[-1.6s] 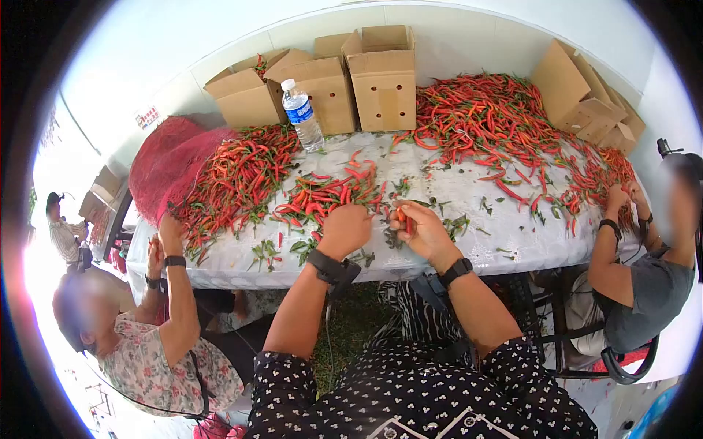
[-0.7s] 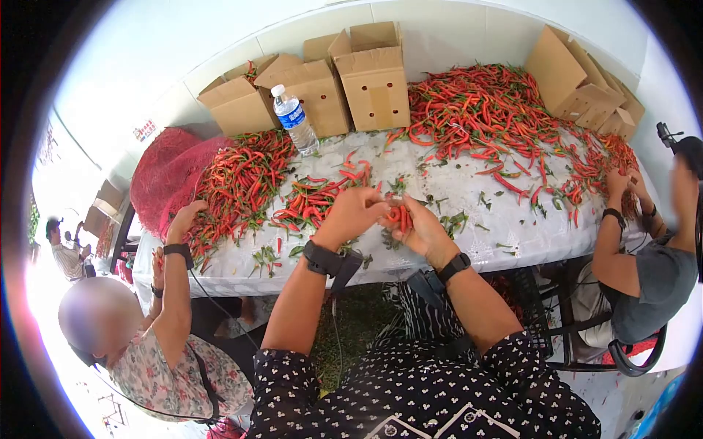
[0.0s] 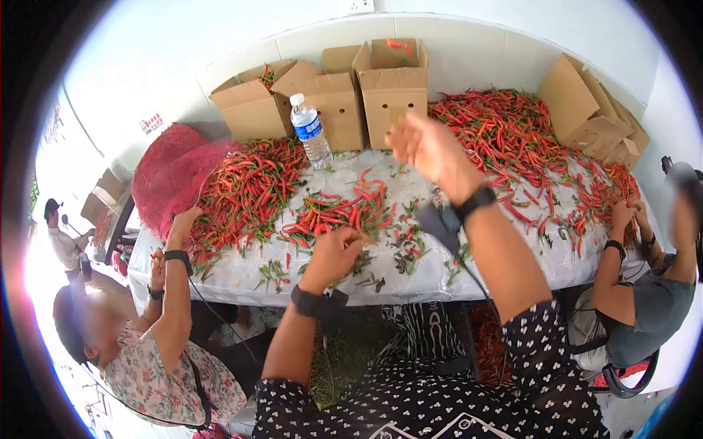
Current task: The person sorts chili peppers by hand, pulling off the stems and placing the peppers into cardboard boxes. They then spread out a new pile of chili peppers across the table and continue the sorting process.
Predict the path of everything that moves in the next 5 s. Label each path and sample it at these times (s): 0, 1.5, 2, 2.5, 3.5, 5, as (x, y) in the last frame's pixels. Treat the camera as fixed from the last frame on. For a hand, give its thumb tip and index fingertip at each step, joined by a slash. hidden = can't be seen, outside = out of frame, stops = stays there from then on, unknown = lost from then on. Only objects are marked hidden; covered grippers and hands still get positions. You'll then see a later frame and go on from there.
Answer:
red chili pepper: (365, 236) (381, 45) hidden hidden hidden hidden
left hand: (362, 243)/(359, 242) (369, 263)/(372, 257) (368, 264)/(369, 258) (358, 248)/(353, 240) (350, 261)/(344, 261) (360, 240)/(362, 246)
right hand: (411, 113)/(398, 123) (378, 72)/(372, 58) (368, 194)/(359, 188) (371, 234)/(370, 224) (385, 93)/(379, 87) (368, 229)/(369, 232)

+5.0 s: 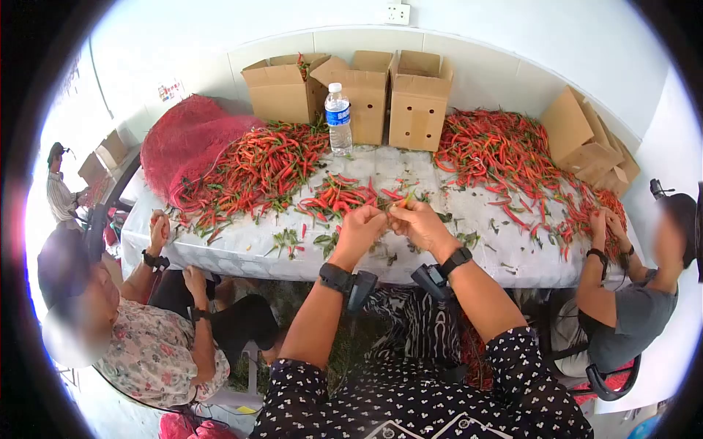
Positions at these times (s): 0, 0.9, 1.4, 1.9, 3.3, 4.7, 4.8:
orange-red chili pepper: (400, 204) (418, 64) hidden hidden hidden hidden hidden
handful of red chili peppers: hidden hidden (390, 247) (416, 234) (396, 236) stops
left hand: (383, 216)/(384, 222) (377, 236)/(378, 230) (378, 240)/(380, 239) (350, 241)/(349, 233) (388, 235)/(387, 232) (380, 235)/(380, 226) (384, 239)/(385, 231)
right hand: (392, 206)/(391, 210) (432, 80)/(440, 75) (390, 255)/(390, 248) (413, 240)/(405, 244) (394, 236)/(389, 233) stops

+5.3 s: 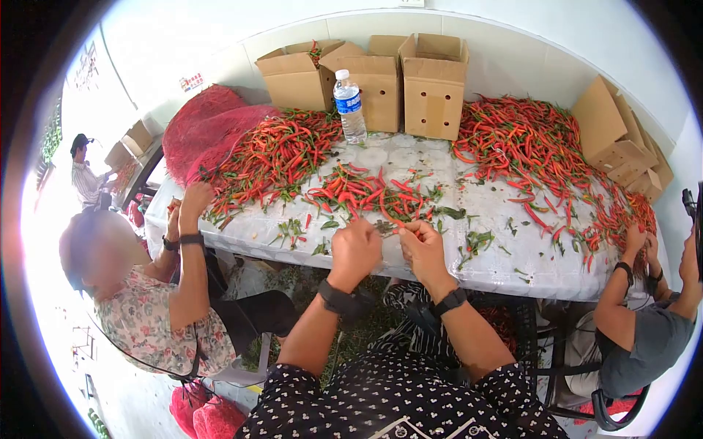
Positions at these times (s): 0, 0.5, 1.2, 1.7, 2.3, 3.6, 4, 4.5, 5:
handful of red chili peppers: (403, 228) (415, 238) (405, 235) (404, 237) (417, 240) (413, 235) (414, 241) (411, 242) (403, 243)
left hand: (375, 236)/(372, 236) (357, 216)/(346, 216) (365, 212)/(366, 219) (394, 239)/(390, 240) (379, 233)/(377, 229) (362, 214)/(361, 212) (378, 216)/(374, 214) (388, 212)/(386, 212) (391, 224)/(388, 220)
right hand: (402, 230)/(403, 231) (417, 219)/(410, 226) (404, 226)/(397, 224) (405, 225)/(402, 226) (416, 222)/(411, 227) (420, 220)/(414, 231) (415, 222)/(409, 222) (411, 222)/(405, 221) (398, 231)/(396, 234)

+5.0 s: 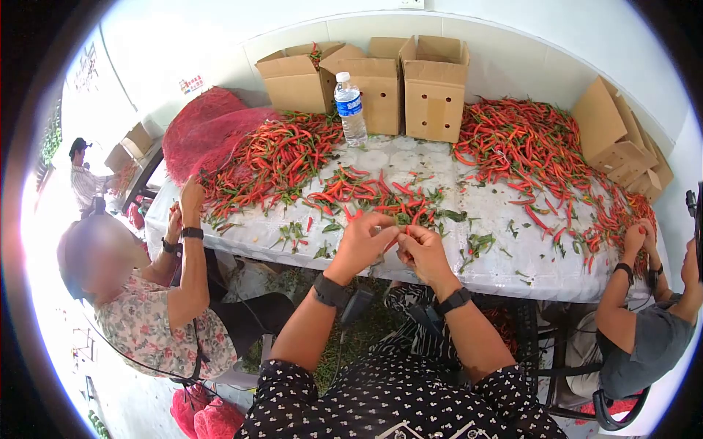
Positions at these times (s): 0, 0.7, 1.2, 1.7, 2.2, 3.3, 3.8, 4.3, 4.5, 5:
handful of red chili peppers: (404, 247) (423, 233) (410, 231) (405, 237) (406, 243) (450, 238) (434, 241) (423, 253) (425, 254) (442, 224)
left hand: (392, 228)/(390, 224) (347, 216)/(336, 219) (396, 234)/(392, 224) (392, 236)/(392, 226) (394, 240)/(394, 229) (416, 224)/(411, 219) (413, 231)/(413, 227) (415, 222)/(412, 218) (418, 215)/(412, 215) (367, 225)/(363, 226)
right hand: (400, 235)/(397, 237) (430, 218)/(420, 222) (401, 230)/(401, 225) (401, 236)/(398, 229) (404, 236)/(400, 234) (457, 217)/(454, 222) (433, 222)/(428, 220) (414, 227)/(409, 229) (415, 226)/(412, 235) (449, 191)/(440, 202)

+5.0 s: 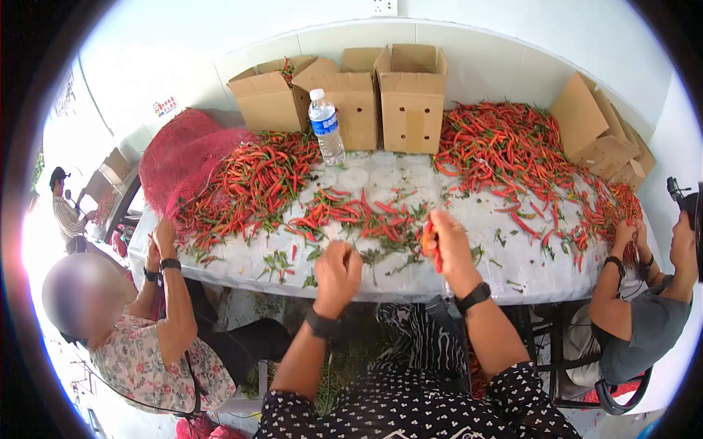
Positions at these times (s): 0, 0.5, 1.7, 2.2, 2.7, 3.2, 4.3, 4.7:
handful of red chili peppers: (431, 244) (344, 58) hidden hidden hidden hidden hidden hidden
handful of red chili peppers: hidden hidden (368, 236) (389, 256) (427, 246) (420, 244) (430, 251) (424, 255)
left hand: (354, 252)/(350, 253) (363, 259)/(358, 260) (382, 250)/(382, 246) (391, 286)/(382, 284) (383, 257)/(379, 253) (391, 250)/(386, 247) (383, 240)/(376, 247) (386, 220)/(381, 220)
right hand: (435, 210)/(427, 221) (372, 23)/(375, 34) (390, 253)/(390, 256) (389, 265)/(387, 261) (428, 234)/(420, 240) (409, 243)/(406, 240) (430, 242)/(422, 238) (423, 239)/(419, 240)

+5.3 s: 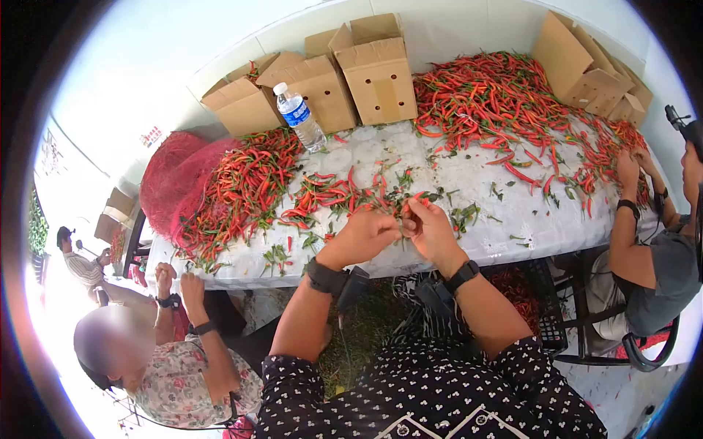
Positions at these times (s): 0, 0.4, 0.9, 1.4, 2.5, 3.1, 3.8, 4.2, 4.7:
handful of red chili peppers: (413, 212) (421, 224) (405, 221) (405, 224) (416, 224) (415, 221) (415, 220) (411, 221) (420, 219)
left hand: (397, 236)/(393, 238) (403, 235)/(393, 231) (384, 231)/(380, 231) (390, 234)/(383, 236) (365, 228)/(362, 223) (372, 214)/(369, 208) (380, 212)/(377, 211) (386, 229)/(383, 227) (394, 200)/(396, 198)
right hand: (414, 200)/(410, 208) (425, 199)/(421, 213) (397, 214)/(398, 217) (397, 216)/(398, 219) (403, 217)/(402, 215) (404, 215)/(404, 214) (403, 212)/(402, 213) (393, 219)/(397, 220) (412, 204)/(409, 210)

